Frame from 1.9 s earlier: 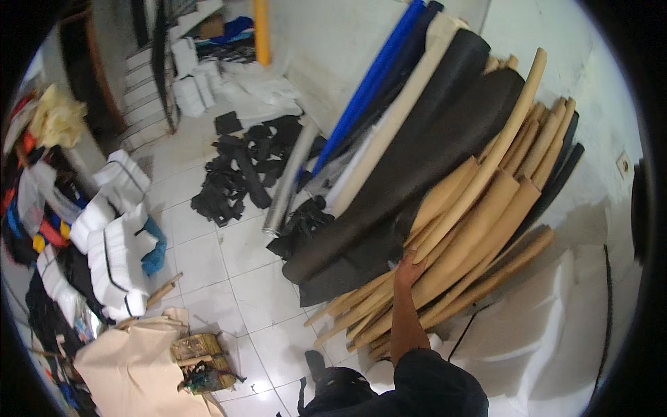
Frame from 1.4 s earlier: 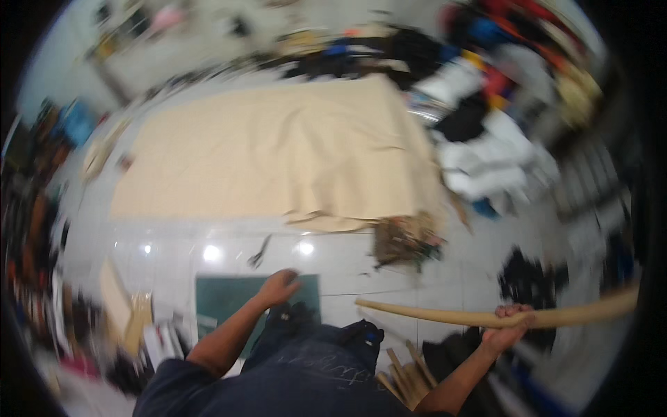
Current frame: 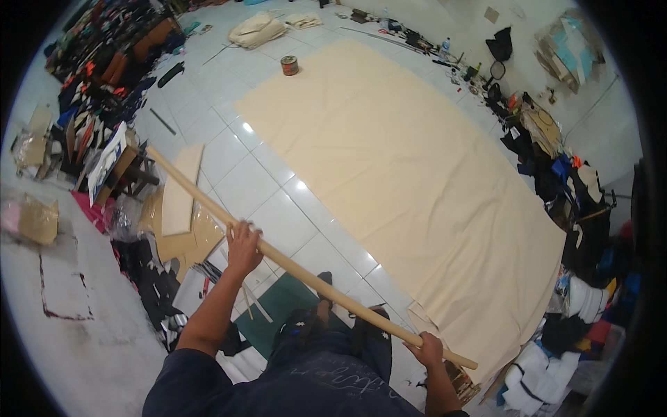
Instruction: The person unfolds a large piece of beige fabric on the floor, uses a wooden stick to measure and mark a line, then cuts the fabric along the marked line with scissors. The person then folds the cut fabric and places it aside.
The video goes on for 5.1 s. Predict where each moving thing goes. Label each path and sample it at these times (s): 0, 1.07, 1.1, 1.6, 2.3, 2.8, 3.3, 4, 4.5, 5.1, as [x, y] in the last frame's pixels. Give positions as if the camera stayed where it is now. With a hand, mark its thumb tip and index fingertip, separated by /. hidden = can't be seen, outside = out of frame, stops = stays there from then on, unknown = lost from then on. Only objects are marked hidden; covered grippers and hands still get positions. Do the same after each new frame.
long brown cardboard tube: [297, 271] [370, 176] [371, 176] [424, 199] [419, 189] [329, 195] [356, 164] [400, 139] [374, 108] [361, 121]
left hand: [260, 249]/[260, 235] [320, 204]/[308, 208] [321, 204]/[309, 208] [319, 199]/[315, 201] [325, 210]/[325, 213] [328, 213]/[329, 218] [341, 188]/[333, 180] [353, 190]/[344, 181] [355, 196]/[345, 187] [355, 198]/[346, 188]
right hand: [405, 346]/[420, 339] [378, 218]/[382, 209] [379, 218]/[383, 209] [414, 236]/[422, 231] [413, 231]/[421, 226] [355, 228]/[354, 219] [379, 205]/[381, 195] [411, 162]/[416, 156] [394, 133]/[396, 126] [386, 154]/[387, 146]

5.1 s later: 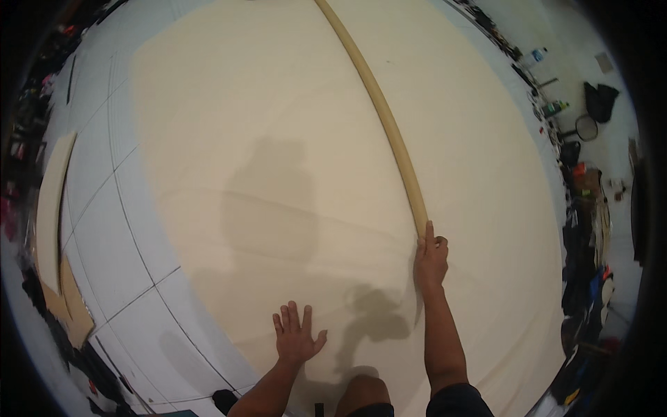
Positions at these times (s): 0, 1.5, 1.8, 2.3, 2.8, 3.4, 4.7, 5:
long brown cardboard tube: [397, 144] [406, 336] [278, 370] [182, 304] [173, 285] stops
left hand: [322, 332]/[306, 308] [285, 361]/[260, 343] [276, 373]/[258, 363] [171, 293]/[156, 291] outside outside outside/[329, 415] outside
right hand: [423, 243]/[431, 223] [384, 393]/[398, 385] [319, 404]/[321, 399] outside/[325, 412] outside outside outside outside

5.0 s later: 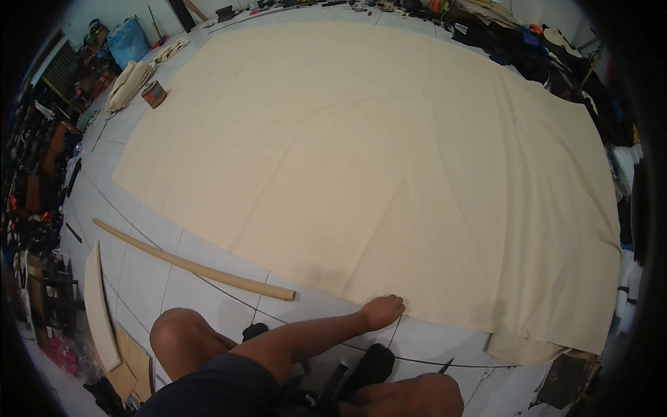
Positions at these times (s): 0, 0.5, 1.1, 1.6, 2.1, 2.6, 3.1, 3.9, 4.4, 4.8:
large black scissors: [445, 368] [448, 367] [406, 353] [397, 338] [394, 336] [393, 339] [398, 324] [407, 302] [410, 295] [415, 281]
left hand: [395, 315]/[395, 311] [389, 310]/[391, 308] [391, 311]/[391, 309] [397, 311]/[399, 308] [393, 313]/[395, 310] [394, 314]/[395, 312] [393, 314]/[396, 311] [384, 330]/[390, 312] [380, 333]/[388, 314] [380, 336]/[388, 315]
right hand: [376, 388]/[375, 382] [377, 398]/[380, 390] [378, 379]/[377, 378] [380, 357]/[376, 359] [376, 353]/[376, 357] [376, 355]/[375, 358] [379, 342]/[380, 352] [390, 317]/[388, 331] [394, 307]/[391, 322] [397, 293]/[395, 309]

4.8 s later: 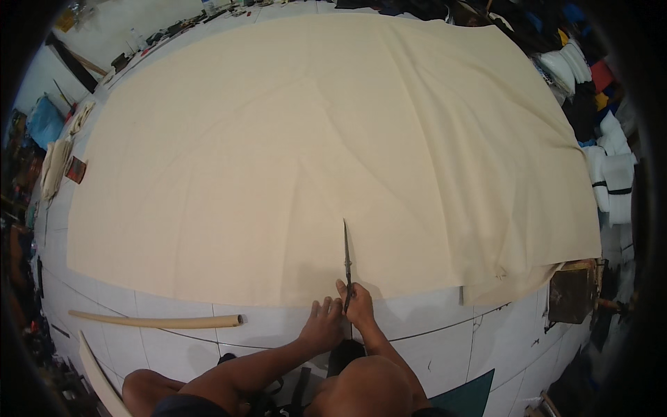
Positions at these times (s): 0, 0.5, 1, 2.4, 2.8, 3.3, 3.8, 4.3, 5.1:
large black scissors: [348, 266] [348, 246] [346, 230] [340, 185] [339, 165] [335, 148] [334, 136] [330, 123] [327, 113]
left hand: [341, 329]/[341, 306] [344, 336]/[342, 304] [345, 336]/[343, 303] [355, 333]/[351, 304] [354, 333]/[351, 306] [353, 335]/[351, 308] [355, 334]/[351, 305] [352, 332]/[352, 308] [333, 159]/[314, 136]
right hand: [339, 283]/[345, 298] [339, 262]/[348, 279] [337, 241]/[344, 263] [331, 196]/[339, 216] [329, 173]/[337, 193] [326, 156]/[333, 174] [326, 139]/[332, 159] [321, 121]/[329, 138] [318, 116]/[324, 132]

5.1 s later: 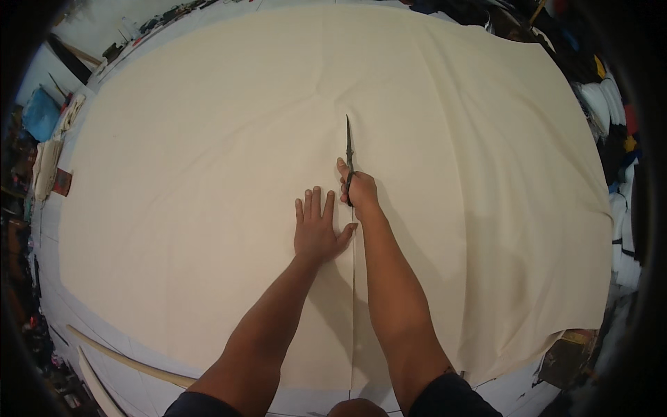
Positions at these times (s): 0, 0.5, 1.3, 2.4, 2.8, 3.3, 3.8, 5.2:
large black scissors: [350, 157] [356, 162] [354, 131] [354, 90] [354, 78] [351, 68] [352, 69] [351, 45]
left hand: [352, 226]/[330, 192] [359, 238]/[341, 205] [357, 248]/[339, 219] [359, 250]/[342, 220] [361, 248]/[343, 217] [360, 250]/[341, 219] [333, 82]/[317, 70] [336, 93]/[317, 79]
right hand: [338, 161]/[343, 182] [346, 175]/[353, 198] [343, 144]/[350, 165] [346, 96]/[350, 116] [345, 81]/[351, 101] [341, 71]/[348, 90] [341, 73]/[347, 91] [344, 47]/[348, 64]

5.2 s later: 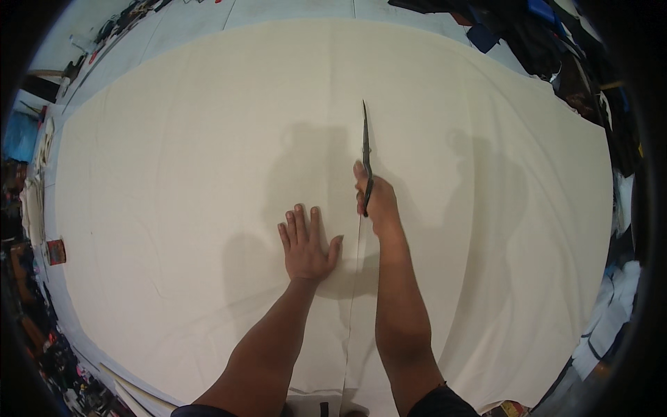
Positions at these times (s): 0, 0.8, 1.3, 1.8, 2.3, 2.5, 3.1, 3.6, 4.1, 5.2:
large black scissors: [367, 154] [365, 121] [362, 96] [364, 72] [365, 54] [366, 54] [373, 40] [428, 344] [413, 322] hidden
right hand: [355, 167]/[359, 193] [353, 126]/[360, 152] [351, 96]/[359, 122] [353, 72]/[359, 98] [353, 54]/[360, 77] [354, 51]/[362, 74] [360, 47]/[366, 69] [406, 346]/[429, 340] [396, 337]/[418, 333] outside/[373, 413]

